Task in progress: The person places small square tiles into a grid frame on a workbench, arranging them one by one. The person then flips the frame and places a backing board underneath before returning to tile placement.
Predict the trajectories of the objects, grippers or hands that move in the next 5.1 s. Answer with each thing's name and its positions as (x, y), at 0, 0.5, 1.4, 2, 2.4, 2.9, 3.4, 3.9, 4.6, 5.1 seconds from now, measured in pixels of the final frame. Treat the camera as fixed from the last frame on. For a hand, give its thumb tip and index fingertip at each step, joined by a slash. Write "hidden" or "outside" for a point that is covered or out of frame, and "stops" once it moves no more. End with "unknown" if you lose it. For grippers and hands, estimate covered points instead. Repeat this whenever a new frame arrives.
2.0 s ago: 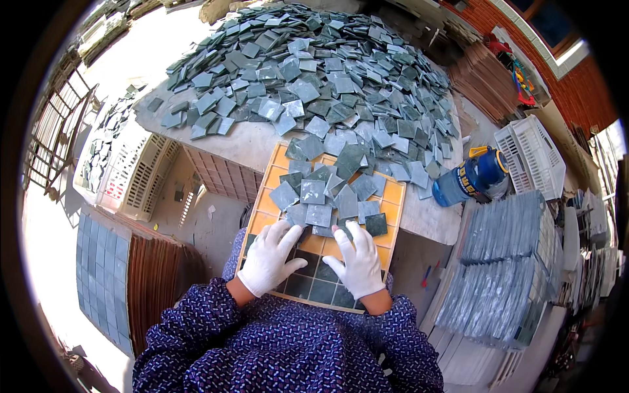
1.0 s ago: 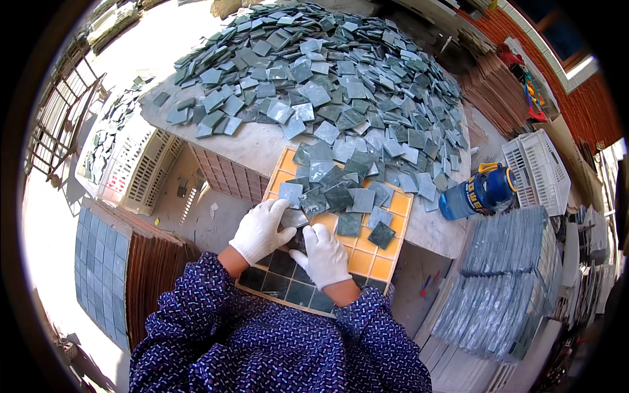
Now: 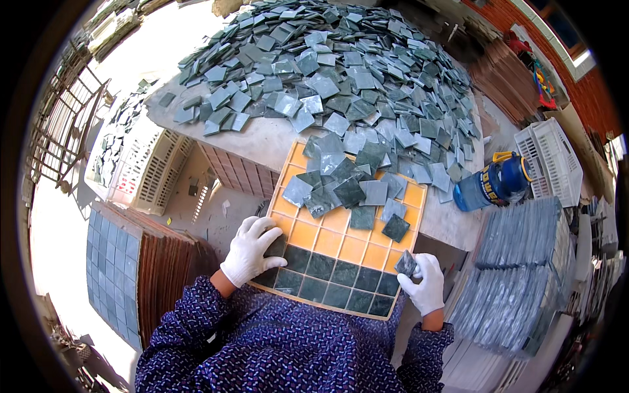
dark green square tile: (276, 244) (273, 232) (282, 228) (277, 225) stops
mottled dark square tile: (406, 263) (405, 264) (393, 263) hidden hidden hidden hidden hidden hidden hidden
dark green square tile: (395, 228) (395, 228) (395, 228) (399, 247) (375, 255) (374, 258) hidden hidden (374, 257) (374, 257)
gray-green square tile: (362, 217) (362, 217) (362, 217) (363, 217) (299, 237) (306, 237) hidden hidden hidden hidden
mottled green square tile: (318, 202) (318, 202) (318, 202) (318, 202) (318, 202) (318, 202) (319, 202) (331, 243) stops
dark green square tile: (350, 193) (350, 193) (350, 193) (350, 193) (350, 193) (350, 193) (348, 190) (351, 249) stops
blue-gray square tile: (374, 193) (374, 193) (374, 193) (374, 193) (374, 193) (374, 193) (374, 193) (374, 193) (382, 198) (364, 232)
left hand: (284, 262)/(280, 231) (284, 253)/(276, 217) (283, 244)/(283, 214) (360, 231)/(366, 206) (295, 251)/(303, 223) (305, 250)/(308, 229) (325, 216)/(320, 186) (319, 256)/(331, 235) (341, 194)/(355, 168) (323, 242)/(330, 219)
right hand: (400, 277)/(414, 258) (401, 276)/(413, 253) (395, 245)/(409, 225) (389, 260)/(407, 237) (371, 265)/(381, 245) (369, 267)/(380, 244) (341, 207)/(354, 185) (355, 262)/(359, 242) (371, 210)/(390, 191) (364, 235)/(371, 218)

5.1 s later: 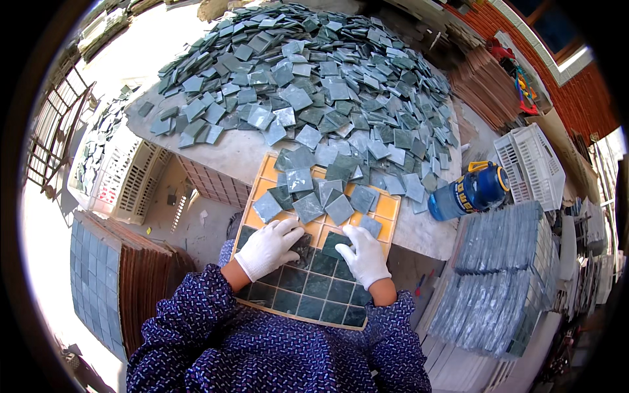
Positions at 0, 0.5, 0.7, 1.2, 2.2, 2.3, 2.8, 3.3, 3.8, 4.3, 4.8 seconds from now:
light blue-gray square tile: (370, 226) (370, 226) (374, 227) (365, 248) (354, 243) (354, 243) hidden hidden hidden hidden hidden
light blue-gray square tile: (266, 206) (266, 206) (266, 206) (266, 206) hidden hidden (269, 210) (259, 219) (264, 217) hidden hidden
gray-green square tile: (309, 207) (309, 207) (309, 207) (298, 209) (277, 213) (279, 221) (282, 229) (284, 227) (284, 227) (284, 227) hidden
blue-gray square tile: (364, 198) (364, 198) (364, 198) (364, 198) (364, 198) (364, 198) (364, 198) (364, 198) (364, 198) (364, 198) (378, 220)
left hand: (296, 255)/(302, 232) (308, 243)/(310, 221) (300, 245)/(309, 231) (318, 217)/(312, 186) (273, 212)/(278, 203) (274, 215)/(280, 207) (262, 225)/(265, 197) (251, 214)/(256, 212) (258, 230)/(261, 203) (269, 240)/(270, 202) (298, 262)/(301, 222)
right hand: (337, 248)/(344, 230) (327, 249)/(337, 233) (327, 233)/(345, 213) (371, 238)/(369, 228) (296, 234)/(298, 210) (292, 230)/(292, 208) (288, 246)/(290, 219) (296, 225)/(291, 196) (325, 226)/(330, 197) (378, 266)/(382, 249) (355, 247)/(369, 228)

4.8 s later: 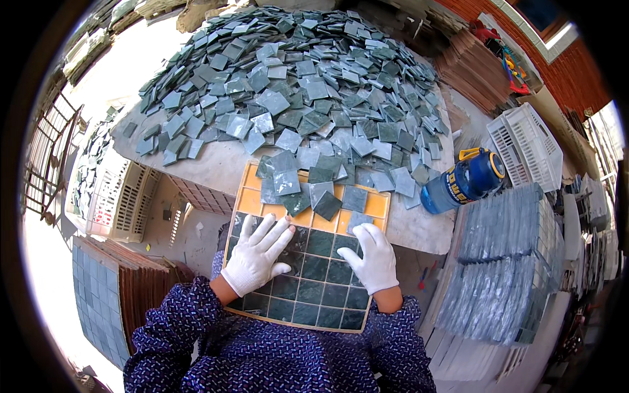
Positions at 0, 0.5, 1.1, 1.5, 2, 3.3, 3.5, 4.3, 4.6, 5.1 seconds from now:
blue-gray square tile: (360, 223) (359, 225) (364, 229) (362, 225) (383, 223) (379, 206) stops
dark green square tile: (327, 205) (327, 205) (327, 205) (340, 203) (355, 200) (343, 224) (342, 224) (347, 225) stops
left hand: (289, 270)/(287, 229) (302, 268)/(295, 226) (289, 258)/(275, 215) (333, 239)/(341, 200) (347, 212)/(358, 179) (337, 225)/(341, 208) (334, 237)/(339, 214) (315, 243)/(319, 217) (293, 231)/(296, 204) (295, 225)/(300, 200)
right hand: (345, 249)/(358, 228) (357, 238)/(369, 215) (362, 240)/(372, 217) (359, 234)/(369, 212) (377, 237)/(387, 215) (380, 202)/(379, 193) (375, 218)/(381, 201) (354, 208)/(361, 193) (356, 235)/(363, 217) (344, 204)/(355, 182)

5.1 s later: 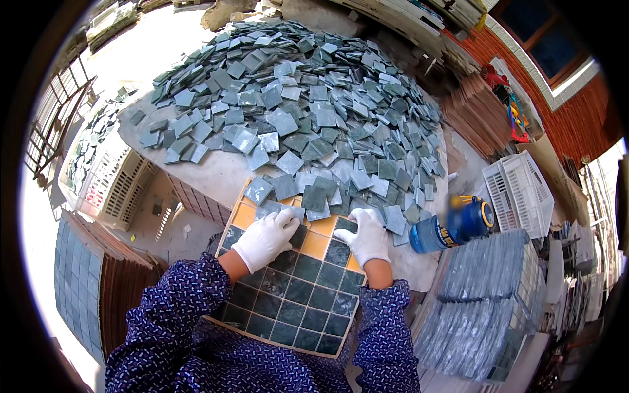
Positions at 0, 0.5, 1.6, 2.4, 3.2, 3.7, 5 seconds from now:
gray square tile: hidden hidden hidden (289, 240) (292, 264) (325, 242) (352, 217)
left hand: (288, 245)/(297, 222) (293, 244)/(298, 221) (295, 238)/(301, 208) (282, 255)/(287, 227) (284, 275)/(291, 243) (283, 238)/(286, 218) (261, 226)/(273, 203)
right hand: (338, 232)/(352, 213) (348, 225)/(350, 218) (379, 254)/(381, 244) (324, 245)/(335, 218) (297, 273)/(302, 243) (328, 250)/(334, 232) (344, 230)/(357, 211)

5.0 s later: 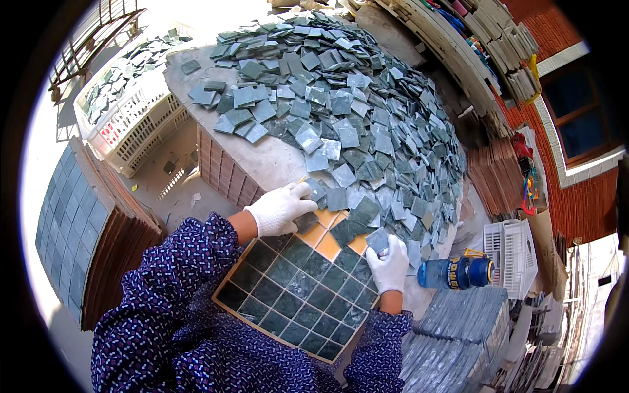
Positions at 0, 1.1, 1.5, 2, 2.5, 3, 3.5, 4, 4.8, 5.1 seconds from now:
white-speckled blue square tile: (314, 190) (314, 190) (314, 190) (313, 194) (336, 265) hidden hidden hidden hidden hidden
left hand: (296, 225)/(315, 208) (284, 215)/(293, 204) (284, 215)/(299, 204) (289, 245)/(291, 211) (308, 273)/(319, 236) (293, 263)/(308, 238) (302, 250)/(318, 228) (317, 275)/(331, 246) (325, 219)/(330, 206) (294, 228)/(302, 201)
right hand: (369, 250)/(383, 236) (311, 248)/(317, 230) (322, 224)/(328, 211) (324, 192)/(330, 187) (348, 255)/(346, 252) (319, 257)/(327, 242) (314, 261)/(324, 247) (360, 237)/(371, 220) (353, 251)/(366, 233) (349, 239)/(364, 220)

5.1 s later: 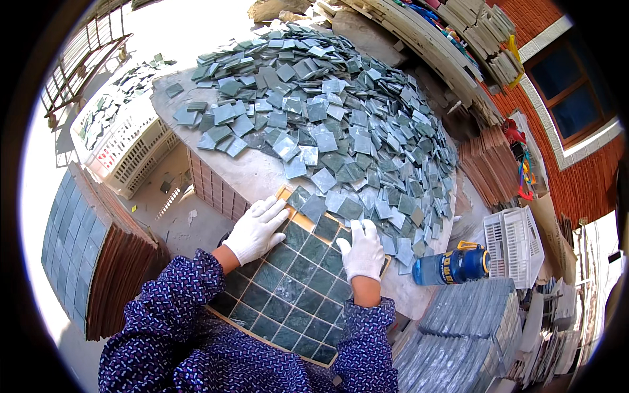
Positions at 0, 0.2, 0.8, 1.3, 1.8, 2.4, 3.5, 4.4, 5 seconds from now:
gray square tile: (313, 208) (313, 208) (313, 208) (313, 208) (313, 208) (321, 207) (345, 228) (337, 226) (332, 224)
left hand: (282, 235)/(288, 209) (287, 238)/(292, 211) (289, 239)/(293, 213) (288, 239)/(293, 212) (295, 258)/(300, 224) (177, 119)/(185, 120) (282, 212)/(299, 189) (286, 243)/(294, 235) (272, 264)/(282, 246)
right hand: (338, 242)/(352, 223) (327, 238)/(340, 220) (331, 241)/(343, 219) (334, 236)/(344, 222) (315, 248)/(319, 237) (322, 221)/(334, 201) (356, 226)/(352, 217) (313, 239)/(312, 226) (331, 234)/(343, 215)

